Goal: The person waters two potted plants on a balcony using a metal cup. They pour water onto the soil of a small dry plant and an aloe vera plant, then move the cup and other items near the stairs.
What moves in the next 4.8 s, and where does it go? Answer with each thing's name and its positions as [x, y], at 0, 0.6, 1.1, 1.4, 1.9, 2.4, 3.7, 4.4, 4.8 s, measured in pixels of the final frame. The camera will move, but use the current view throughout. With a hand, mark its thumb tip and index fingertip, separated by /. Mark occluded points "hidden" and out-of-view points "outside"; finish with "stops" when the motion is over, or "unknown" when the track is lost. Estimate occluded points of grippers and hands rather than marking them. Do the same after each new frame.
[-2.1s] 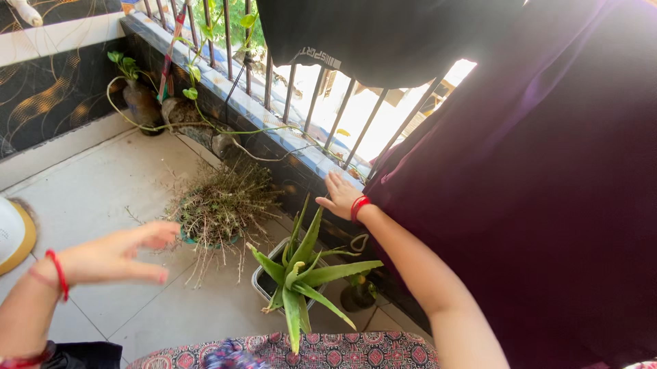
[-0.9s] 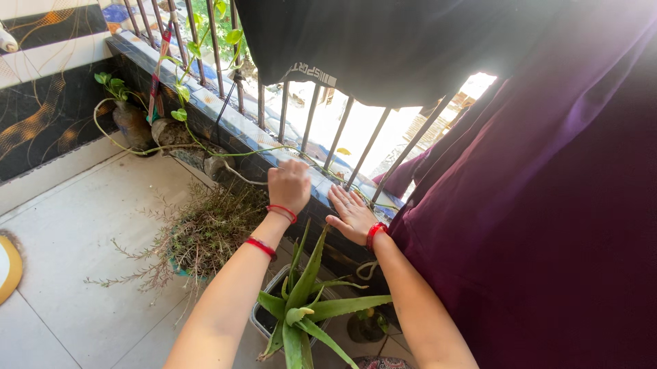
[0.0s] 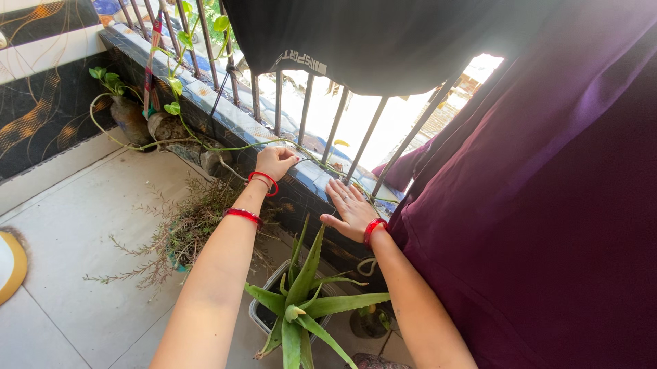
bits of dry brown leaves: hidden hidden [332, 166] [328, 162] [327, 167] [387, 177] [361, 188] [318, 187] hidden
left hand: [296, 157]/[293, 158] [282, 145]/[279, 149] [318, 159]/[320, 150] [320, 162]/[327, 158] [321, 164]/[324, 163] [333, 179]/[340, 180] [355, 189]/[353, 188] [309, 173]/[310, 173] [301, 175]/[306, 185]
right hand: [322, 218]/[327, 184] [319, 219]/[327, 182] [330, 195]/[333, 183] [342, 176]/[344, 170] [334, 169]/[337, 169] [381, 180]/[383, 183] [363, 192]/[368, 191] [317, 199]/[317, 197] [305, 207]/[307, 198]

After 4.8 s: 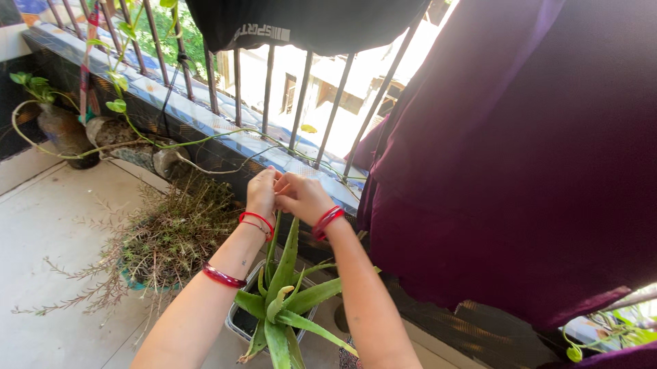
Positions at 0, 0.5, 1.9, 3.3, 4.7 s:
left hand: [271, 166]/[278, 177] [261, 160]/[259, 178] [362, 226]/[350, 217] [332, 185]/[333, 205] [304, 181]/[305, 182]
right hand: [280, 197]/[281, 188] [426, 184]/[444, 180] [374, 211]/[378, 207] [342, 194]/[341, 191] [323, 191]/[318, 187]

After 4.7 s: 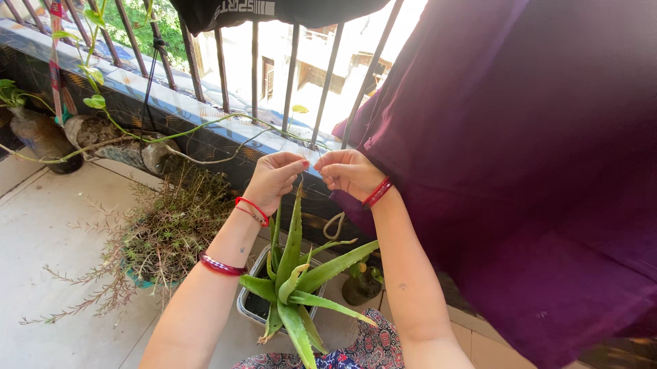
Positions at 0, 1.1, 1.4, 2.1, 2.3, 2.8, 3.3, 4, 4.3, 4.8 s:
left hand: [304, 163]/[304, 164] [296, 165]/[298, 162] [296, 163]/[299, 158] [265, 168]/[267, 149] [269, 168]/[274, 147] [255, 149]/[286, 152] [249, 150]/[269, 149] [312, 181]/[327, 177] [306, 197]/[307, 196] [198, 190]/[176, 176]
right hand: [323, 171]/[318, 168] [308, 176]/[305, 177] [311, 172]/[306, 171] [301, 165]/[298, 158] [272, 184]/[270, 173] [268, 187]/[264, 182] [303, 117]/[308, 117] [248, 82]/[249, 83] [247, 136]/[248, 126] [262, 159]/[259, 136]

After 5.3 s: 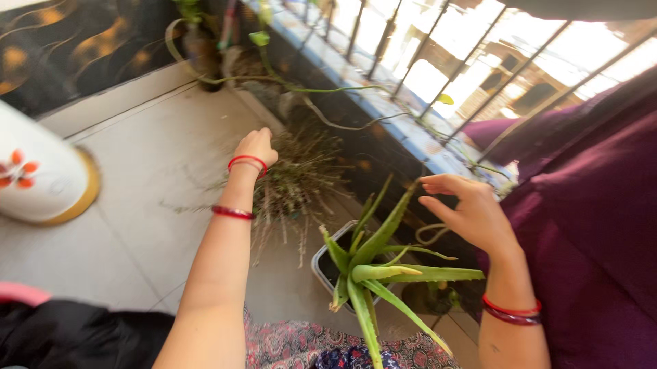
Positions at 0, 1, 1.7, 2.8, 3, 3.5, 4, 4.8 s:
aloe vera plant in white square pot: [352, 266] [352, 266] [352, 266] [352, 266] [352, 266] [363, 273] [358, 276] [346, 273]
left hand: [268, 151]/[268, 137] [307, 155]/[300, 153] [371, 267]/[376, 252] [402, 236]/[423, 219] [426, 188]/[434, 176] [426, 198]/[416, 194] [331, 232]/[323, 231] [316, 263]/[309, 263]
right hand: [422, 198]/[423, 178] [405, 227]/[403, 220] [405, 260]/[398, 244] [424, 332]/[412, 328] [373, 304]/[367, 297] [362, 274]/[355, 278] [368, 262]/[361, 263] [369, 297]/[366, 307]

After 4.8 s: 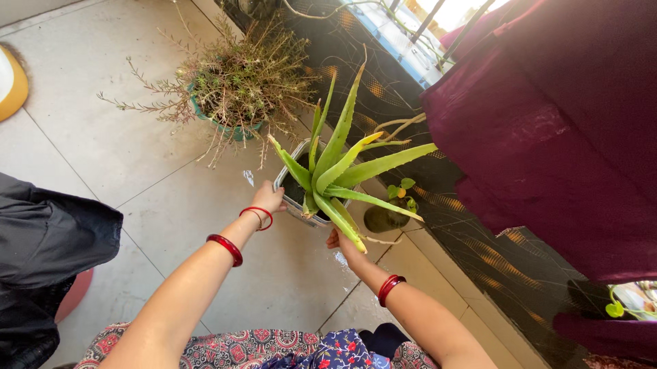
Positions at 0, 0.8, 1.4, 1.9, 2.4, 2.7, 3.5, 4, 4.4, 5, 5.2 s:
aloe vera plant in white square pot: [313, 184] [322, 196] [319, 195] [319, 189] [316, 188] [318, 189] [323, 195] stops
left hand: [284, 187]/[278, 189] [294, 196]/[296, 191] [290, 198]/[293, 194] [306, 199]/[308, 198] [313, 192]/[308, 193] [315, 198]/[309, 194] [278, 184]/[284, 181] [298, 204]/[293, 199] [317, 211]/[303, 192] [332, 212]/[319, 160] [338, 211]/[321, 157]
right hand: [335, 221]/[333, 231] [314, 232]/[305, 218] [302, 214]/[300, 214] [324, 233]/[315, 223] [316, 232]/[315, 226] [317, 233]/[315, 227] [381, 166]/[381, 168] [414, 49]/outside [383, 286]/[371, 278] [343, 215]/[346, 216] [342, 212]/[346, 212]

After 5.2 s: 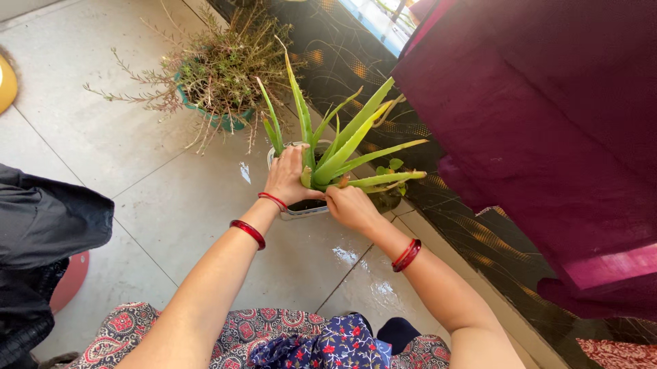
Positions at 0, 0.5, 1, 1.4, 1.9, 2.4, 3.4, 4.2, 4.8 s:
metal cup: hidden hidden hidden outside outside outside [298, 65] [269, 68] [234, 61]
left hand: [325, 198]/[307, 144] [324, 193]/[302, 141] [283, 192]/[281, 145] [266, 143]/[265, 125] outside outside [337, 97]/[354, 71] [280, 99]/[265, 31] [253, 90]/[229, 31]
right hand: [328, 198]/[333, 199] [282, 231]/[287, 202] [281, 242]/[282, 205] [291, 250]/[276, 214] [293, 241]/[286, 212] [289, 236]/[282, 218] [329, 111]/[325, 99] [335, 138]/[319, 127] [289, 183]/[285, 171]

